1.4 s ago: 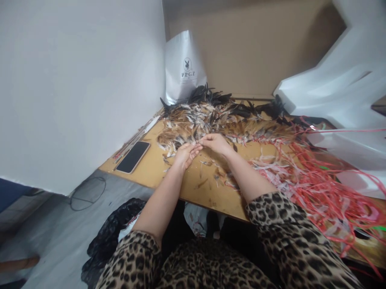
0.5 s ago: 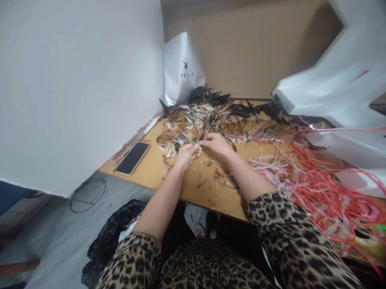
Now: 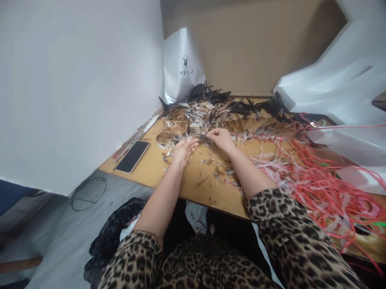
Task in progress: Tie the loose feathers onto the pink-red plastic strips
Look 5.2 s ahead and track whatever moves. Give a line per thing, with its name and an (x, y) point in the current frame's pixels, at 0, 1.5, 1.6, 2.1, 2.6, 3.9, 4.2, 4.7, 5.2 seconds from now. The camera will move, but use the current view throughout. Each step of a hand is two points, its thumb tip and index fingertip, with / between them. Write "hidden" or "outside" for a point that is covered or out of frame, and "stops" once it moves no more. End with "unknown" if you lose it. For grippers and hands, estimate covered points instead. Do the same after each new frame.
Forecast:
bunch of brown feathers: (188, 131) (197, 133) (198, 134) (195, 131) (197, 133) (189, 134) stops
left hand: (191, 138)/(193, 138) (198, 142)/(199, 144) (200, 143)/(201, 144) (194, 140)/(195, 140) (197, 141)/(198, 142) (191, 140)/(192, 139) stops
right hand: (207, 135)/(207, 137) (210, 133)/(211, 133) (210, 133)/(211, 132) (207, 130)/(206, 135) (199, 137)/(203, 139) (212, 143)/(212, 144) (208, 139)/(210, 139) (202, 144)/(204, 142) (203, 134)/(209, 137)

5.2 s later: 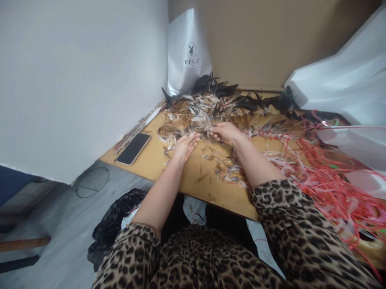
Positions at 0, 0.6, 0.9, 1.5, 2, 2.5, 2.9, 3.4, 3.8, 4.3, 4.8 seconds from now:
left hand: (194, 134)/(196, 134) (200, 139)/(202, 138) (194, 136)/(196, 134) (199, 137)/(201, 138) (201, 137)/(201, 140) (198, 136)/(199, 138) (201, 138)/(203, 138) (196, 137)/(197, 135) (200, 137)/(202, 138) (202, 138)/(203, 140) (203, 138)/(203, 141)
right hand: (206, 129)/(212, 132) (202, 132)/(205, 135) (204, 130)/(206, 131) (200, 133)/(206, 135) (203, 129)/(206, 131) (201, 140)/(205, 142) (201, 133)/(206, 137) (207, 131)/(204, 128) (202, 133)/(205, 135) (200, 135)/(204, 135) (199, 134)/(205, 136)

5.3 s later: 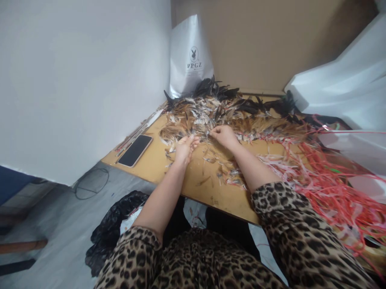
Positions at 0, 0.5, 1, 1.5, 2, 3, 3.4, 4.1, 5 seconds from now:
bunch of brown feathers: (188, 129) (188, 130) (195, 131) (196, 130) (202, 129) (201, 130) (184, 118) (128, 129) (184, 123)
left hand: (194, 135)/(195, 136) (194, 136)/(196, 137) (200, 138)/(201, 140) (201, 139)/(202, 141) (206, 142)/(209, 144) (206, 142)/(208, 145) (189, 128)/(191, 128) (145, 135)/(145, 134) (190, 136)/(192, 135)
right hand: (211, 134)/(211, 136) (209, 135)/(209, 136) (202, 135)/(202, 137) (202, 137)/(202, 137) (205, 138)/(208, 139) (203, 138)/(210, 141) (203, 136)/(203, 136) (178, 167)/(180, 164) (213, 147)/(214, 146)

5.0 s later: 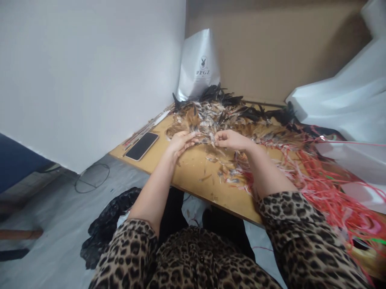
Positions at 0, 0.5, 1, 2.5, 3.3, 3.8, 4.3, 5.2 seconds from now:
bunch of brown feathers: (192, 122) (205, 132) (194, 127) (193, 126) (195, 126) (197, 127) (208, 130) (205, 130)
left hand: (196, 134)/(198, 134) (205, 143)/(207, 144) (199, 134)/(201, 134) (197, 133)/(198, 134) (197, 135)/(198, 134) (202, 136)/(202, 137) (209, 140)/(208, 143) (208, 139)/(209, 140)
right hand: (217, 146)/(217, 145) (220, 143)/(220, 143) (213, 143)/(212, 144) (205, 144)/(203, 144) (214, 131)/(215, 132) (210, 138)/(210, 138) (214, 145)/(214, 146) (210, 136)/(211, 137)

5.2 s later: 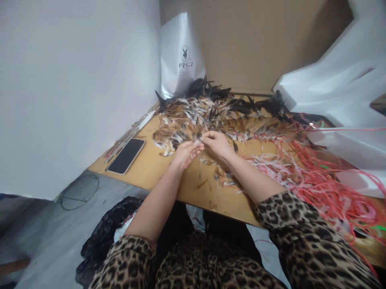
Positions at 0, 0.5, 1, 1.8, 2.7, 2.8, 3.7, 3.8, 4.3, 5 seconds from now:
bunch of brown feathers: (195, 132) (190, 130) (189, 129) (195, 132) (194, 130) (193, 130) (189, 138) (188, 141) (187, 145) (198, 138)
left hand: (199, 142)/(200, 143) (195, 138)/(196, 140) (195, 138)/(196, 139) (199, 143)/(199, 142) (196, 140)/(198, 141) (197, 141)/(199, 143) (197, 154)/(199, 154) (195, 157)/(197, 158) (194, 161)/(195, 162) (203, 154)/(203, 160)
right hand: (201, 138)/(202, 139) (205, 150)/(205, 151) (207, 157)/(205, 158) (203, 140)/(202, 142) (201, 136)/(203, 139) (200, 138)/(202, 140) (194, 148)/(199, 152) (192, 152)/(198, 155) (187, 157)/(198, 159) (197, 150)/(207, 152)

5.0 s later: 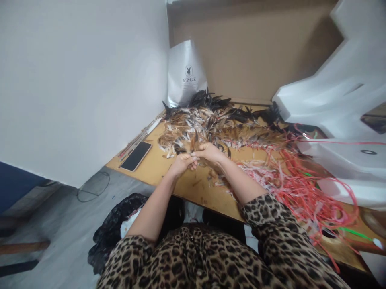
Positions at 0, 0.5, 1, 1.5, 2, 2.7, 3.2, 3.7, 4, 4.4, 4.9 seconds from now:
left hand: (197, 158)/(197, 163) (199, 153)/(199, 153) (198, 154)/(200, 155) (193, 150)/(194, 148) (194, 151)/(196, 151) (191, 150)/(192, 148) (193, 152)/(194, 151) (194, 152)/(195, 151) stops
right hand: (192, 154)/(200, 156) (193, 149)/(203, 151) (192, 150)/(202, 152) (194, 154)/(192, 142) (193, 152)/(194, 140) (234, 161)/(232, 162) (233, 157)/(233, 159) (229, 152)/(230, 155) (232, 151)/(233, 155) (231, 150)/(232, 153) (238, 141)/(237, 144)

